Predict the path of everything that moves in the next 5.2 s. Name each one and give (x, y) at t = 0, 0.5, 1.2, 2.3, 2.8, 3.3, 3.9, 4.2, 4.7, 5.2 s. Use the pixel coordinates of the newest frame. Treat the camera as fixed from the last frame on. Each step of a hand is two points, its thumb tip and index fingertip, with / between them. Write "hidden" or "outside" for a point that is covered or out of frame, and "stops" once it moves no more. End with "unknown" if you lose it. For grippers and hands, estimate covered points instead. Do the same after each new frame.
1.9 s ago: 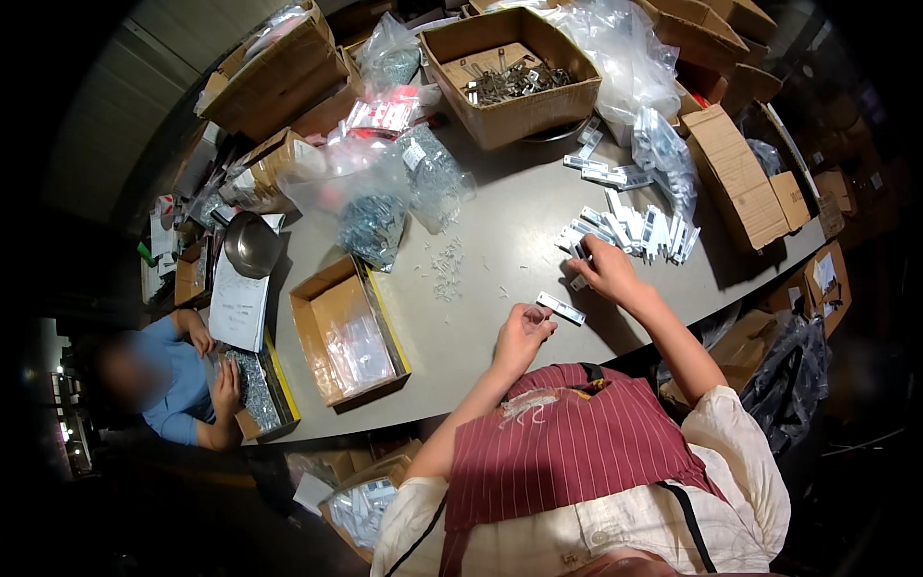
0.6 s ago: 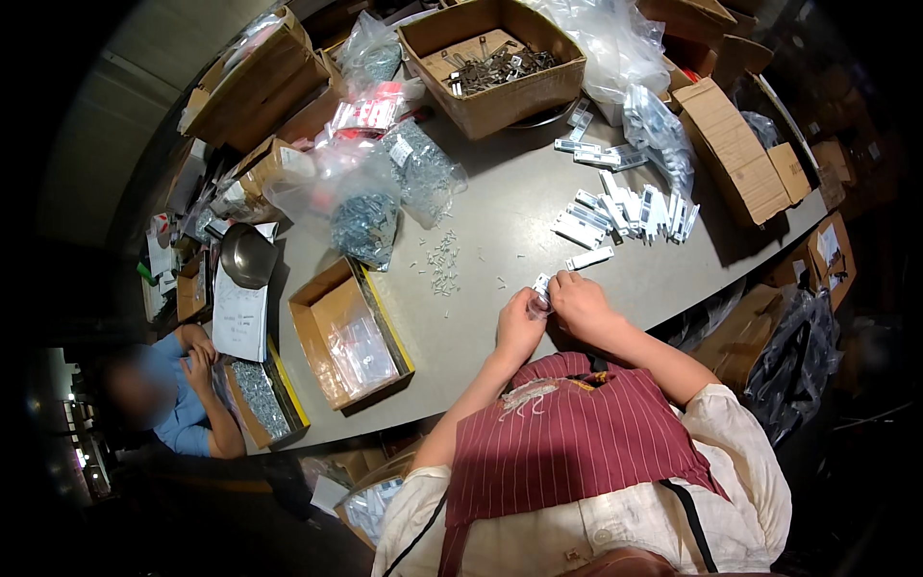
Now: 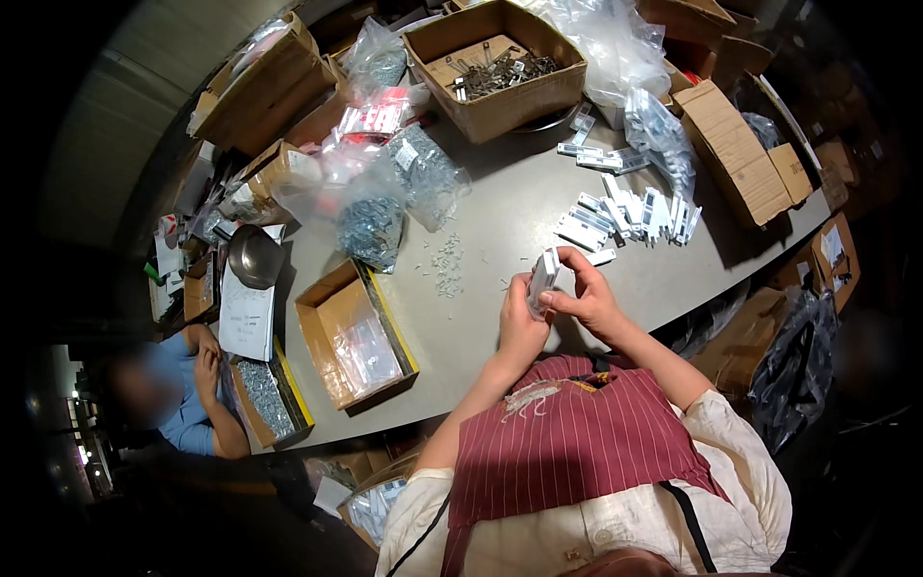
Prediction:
small clear zip bag: (535, 301) (527, 301) (533, 276) (451, 445) (397, 525) hidden hidden hidden hidden hidden
small clear zip bag: hidden hidden hidden hidden (372, 311) (361, 322) (521, 369) (522, 354) (514, 362) (501, 349)
white metal hinge plate: (544, 278) (526, 296) (535, 282) hidden hidden hidden hidden hidden hidden hidden
left hand: (555, 300)/(536, 284) (551, 309)/(554, 286) (516, 277)/(535, 261) (429, 443)/(429, 443) (398, 518)/(391, 517) (389, 387)/(372, 380) (515, 352)/(510, 350) (506, 343)/(510, 337) (512, 345)/(507, 342) (506, 341)/(493, 329)
right hand: (541, 302)/(542, 262) (546, 307)/(532, 287) (540, 225)/(546, 230) (460, 429)/(447, 422) (385, 337)/(373, 312) (378, 299)/(376, 306) (534, 357)/(486, 316) (536, 344)/(539, 350) (536, 358)/(536, 363) (538, 374)/(513, 357)

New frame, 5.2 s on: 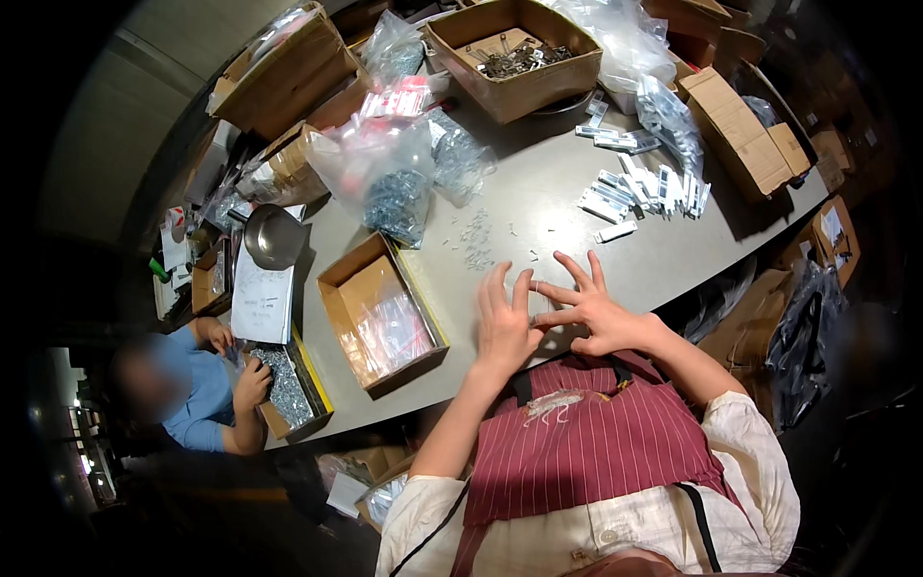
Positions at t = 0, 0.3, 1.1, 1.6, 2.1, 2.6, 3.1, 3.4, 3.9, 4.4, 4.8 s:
small clear zip bag: (535, 314) (520, 308) (530, 283) (523, 294) (535, 290) (559, 279) (593, 280) (591, 285) (584, 271) (543, 243) (552, 271)
white metal hinge plate: (616, 231) (616, 231) (616, 231) (616, 231) (616, 231) (603, 234) (592, 244) (592, 243) (603, 256) (601, 284) (609, 269)
white metal hinge plate: hidden hidden hidden hidden hidden hidden (589, 204) (591, 229) (605, 239) (561, 211) (555, 209)
left hand: (539, 309)/(528, 294) (523, 313)/(515, 295) (541, 288)/(527, 269) (532, 298)/(521, 284) (542, 288)/(532, 272) (565, 286)/(558, 273) (591, 285)/(594, 271) (587, 285)/(591, 272) (582, 266)/(587, 246) (542, 241)/(541, 229) (562, 276)/(556, 260)
right hand: (573, 339)/(548, 322) (530, 254)/(528, 244) (559, 254)/(561, 241) (543, 267)/(540, 257) (557, 283)/(538, 276) (605, 258)/(596, 238) (606, 232)/(601, 214) (609, 265)/(605, 246) (613, 277)/(611, 261) (617, 295)/(613, 275) (620, 283)/(616, 264)

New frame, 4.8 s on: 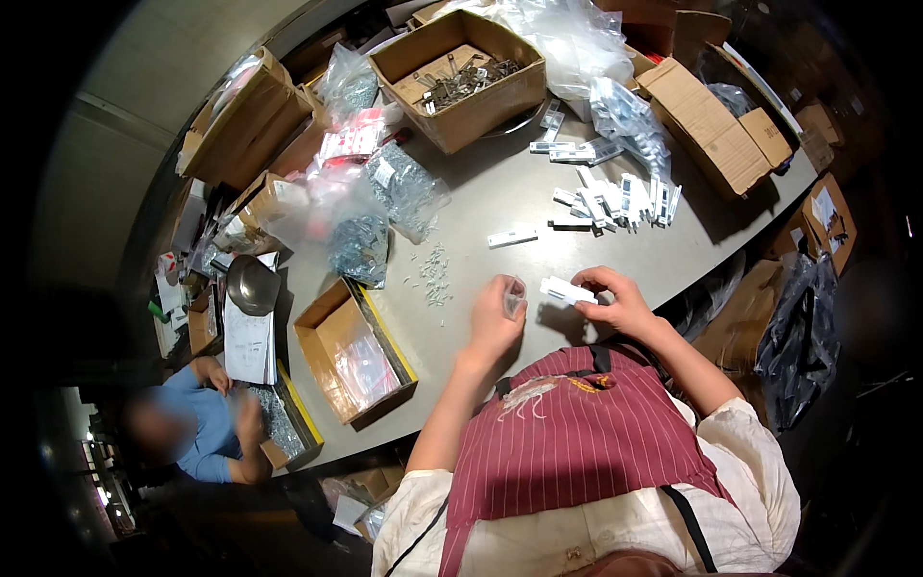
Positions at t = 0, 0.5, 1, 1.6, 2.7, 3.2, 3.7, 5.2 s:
small clear zip bag: (512, 300) (550, 301) (542, 290) (479, 359) (412, 518) (387, 496) (383, 491) hidden
white metal hinge plate: (568, 294) (550, 296) (540, 291) hidden hidden hidden hidden hidden
left hand: (523, 304)/(516, 289) (555, 312)/(550, 293) (528, 289)/(534, 279) (471, 365)/(468, 362) (409, 527)/(409, 527) (383, 502)/(382, 500) (369, 495)/(369, 495) (477, 318)/(466, 302)
right hand: (581, 308)/(578, 287) (555, 307)/(551, 285) (555, 284)/(554, 273) (491, 361)/(475, 349) (421, 501)/(404, 503) (389, 483)/(377, 484) (391, 476)/(377, 474) (486, 296)/(474, 280)

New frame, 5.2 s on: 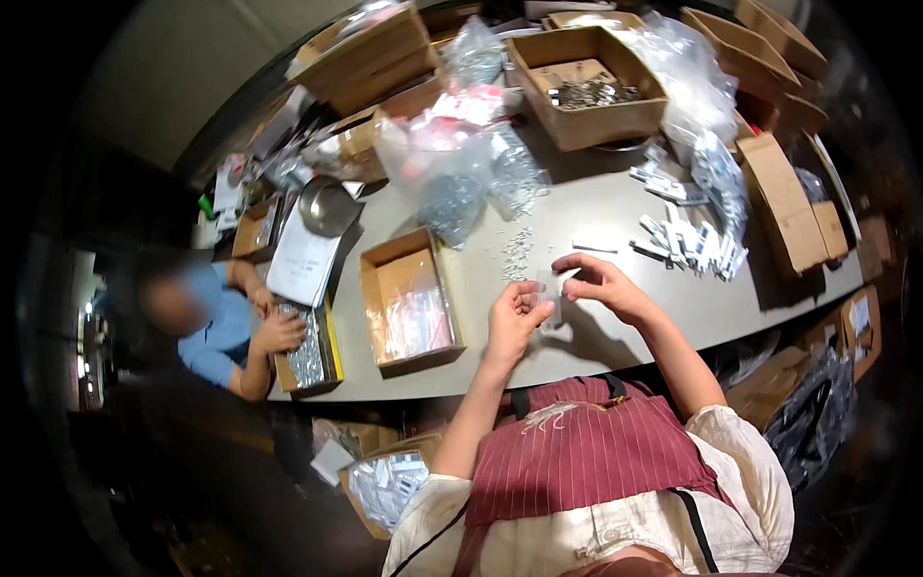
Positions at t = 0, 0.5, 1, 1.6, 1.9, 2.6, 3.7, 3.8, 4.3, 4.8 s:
small clear zip bag: (549, 300) (595, 315) (585, 329) (545, 307) (534, 302) (552, 326) (566, 311) stops
left hand: (548, 304)/(540, 287) (582, 305)/(589, 312) (571, 302)/(571, 308) (549, 311)/(538, 299) (535, 307)/(528, 288) (560, 327)/(554, 315) (580, 317)/(570, 304) stops
right hand: (566, 286)/(555, 269) (619, 297)/(612, 285) (591, 310)/(588, 309) (581, 319)/(554, 304) (576, 338)/(542, 322) (552, 255)/(548, 253) (613, 266)/(604, 247) (627, 258)/(620, 242) (609, 262)/(612, 254) (592, 254)/(590, 228)

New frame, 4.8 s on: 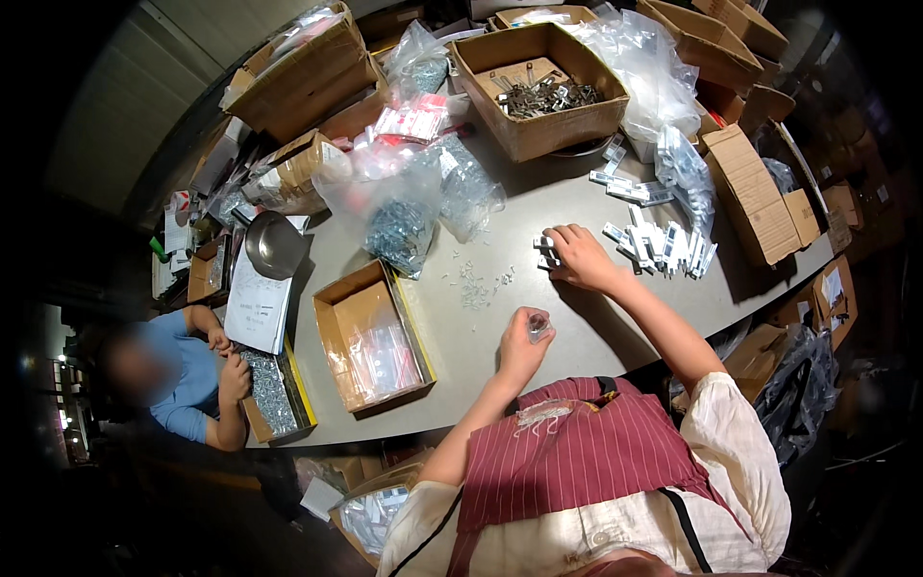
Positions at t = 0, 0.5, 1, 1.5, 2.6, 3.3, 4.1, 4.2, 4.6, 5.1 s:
small clear zip bag: (538, 327) (542, 322) (548, 319) (551, 311) (547, 340) (407, 487) hidden hidden hidden hidden
small clear zip bag: hidden hidden hidden hidden hidden hidden (452, 360) (473, 347) (519, 347) (537, 353)
white metal hinge plate: (549, 261) (562, 284) (561, 301) (552, 307) hidden hidden hidden hidden hidden hidden
left hand: (551, 331)/(541, 319) (554, 328)/(541, 313) (559, 318)/(545, 298) (553, 322)/(553, 299) (534, 328)/(533, 326) (395, 502)/(394, 499) (444, 375)/(442, 363) (460, 361)/(462, 358) (515, 336)/(511, 344) (535, 345)/(531, 337)
right hand: (556, 267)/(551, 241) (556, 287)/(562, 260) (558, 313)/(569, 276) (555, 323)/(560, 287) (552, 334)/(548, 319) (420, 397)/(402, 390) (446, 334)/(456, 344) (473, 322)/(475, 333) (527, 356)/(519, 335) (576, 356)/(558, 305)

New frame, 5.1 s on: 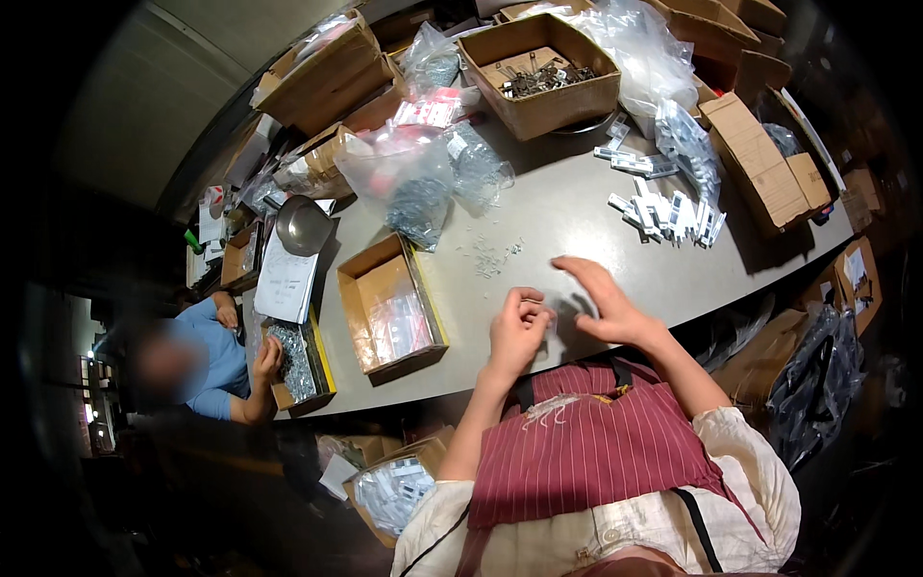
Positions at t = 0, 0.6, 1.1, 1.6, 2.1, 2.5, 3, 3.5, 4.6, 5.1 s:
small clear zip bag: (545, 317) (546, 337) (522, 297) (517, 298) (518, 303) (547, 290) (578, 276) (573, 277) (580, 272) (572, 270)
white metal hinge plate: hidden hidden hidden hidden hidden hidden hidden (602, 228) (588, 260) (588, 260)
left hand: (543, 309)/(539, 303) (527, 308)/(526, 311) (534, 303)/(517, 291) (522, 302)/(510, 289) (525, 304)/(517, 292) (553, 296)/(548, 281) (590, 284)/(582, 269) (584, 282)/(574, 271) (589, 279)/(584, 264) (585, 281)/(580, 265)
right hand: (581, 317)/(559, 266) (561, 327)/(557, 327) (556, 305)/(532, 289) (528, 255)/(524, 240) (557, 255)/(551, 248) (583, 240)/(582, 237) (588, 252)/(581, 258) (600, 234)/(605, 226) (596, 252)/(598, 245) (580, 229)/(596, 214)

